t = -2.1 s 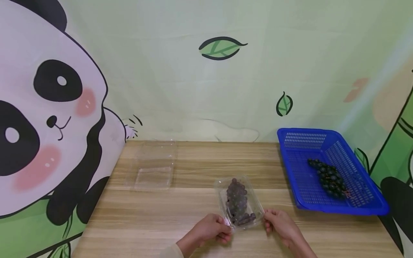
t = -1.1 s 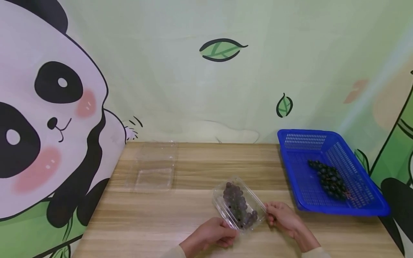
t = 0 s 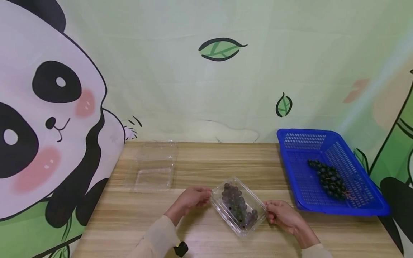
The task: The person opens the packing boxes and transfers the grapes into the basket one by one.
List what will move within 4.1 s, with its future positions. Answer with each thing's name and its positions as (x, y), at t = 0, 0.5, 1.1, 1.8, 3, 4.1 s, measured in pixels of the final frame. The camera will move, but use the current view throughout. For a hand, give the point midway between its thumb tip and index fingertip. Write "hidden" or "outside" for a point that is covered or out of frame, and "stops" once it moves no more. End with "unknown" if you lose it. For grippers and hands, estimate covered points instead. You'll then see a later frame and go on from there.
left hand: (209, 188) (210, 193) (208, 198) (207, 206) (211, 212) (211, 211)
right hand: (256, 202) (256, 200) (254, 195) (252, 188) (248, 182) (249, 178)

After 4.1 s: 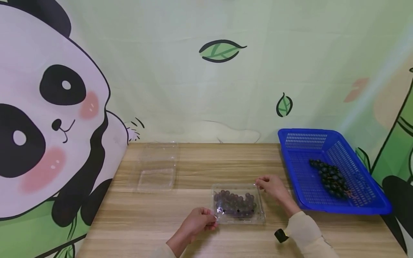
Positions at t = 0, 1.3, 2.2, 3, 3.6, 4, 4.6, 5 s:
right hand: (250, 177) (238, 182) (222, 197) (213, 207) (212, 210) (210, 209) (210, 211) (212, 212)

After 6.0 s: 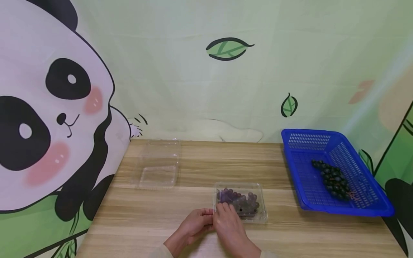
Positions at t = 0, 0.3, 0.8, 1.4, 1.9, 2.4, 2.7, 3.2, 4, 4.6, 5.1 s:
right hand: (215, 210) (215, 209) (216, 208) (215, 209) (214, 204) (218, 201) (220, 201) (229, 201) (236, 202) (245, 201) (245, 202)

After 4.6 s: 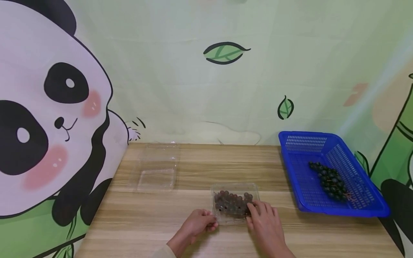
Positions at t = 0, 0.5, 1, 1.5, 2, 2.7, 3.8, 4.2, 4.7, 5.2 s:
clear plastic clamshell box: (236, 203) (236, 203) (235, 203) (236, 202) (237, 202) (237, 198) (236, 193) stops
right hand: (243, 203) (243, 204) (244, 204) (250, 201) (255, 190) (253, 176) (249, 176) stops

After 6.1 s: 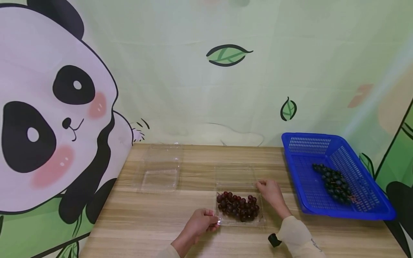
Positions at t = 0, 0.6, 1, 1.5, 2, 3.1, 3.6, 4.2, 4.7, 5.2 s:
left hand: (215, 210) (213, 207) (214, 207) (214, 204) (211, 194) stops
right hand: (253, 182) (252, 182) (250, 180) (250, 179) (250, 180) (251, 176) (246, 175) (236, 176) (224, 179) (217, 182)

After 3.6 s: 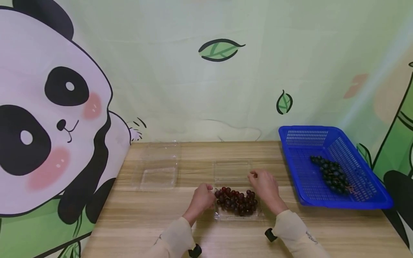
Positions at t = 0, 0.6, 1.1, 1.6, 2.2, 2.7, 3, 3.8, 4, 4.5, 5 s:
right hand: (244, 170) (234, 172) (221, 175) (215, 179) (214, 184) (215, 185) (216, 186) (216, 191) (218, 193) (219, 190) (226, 186)

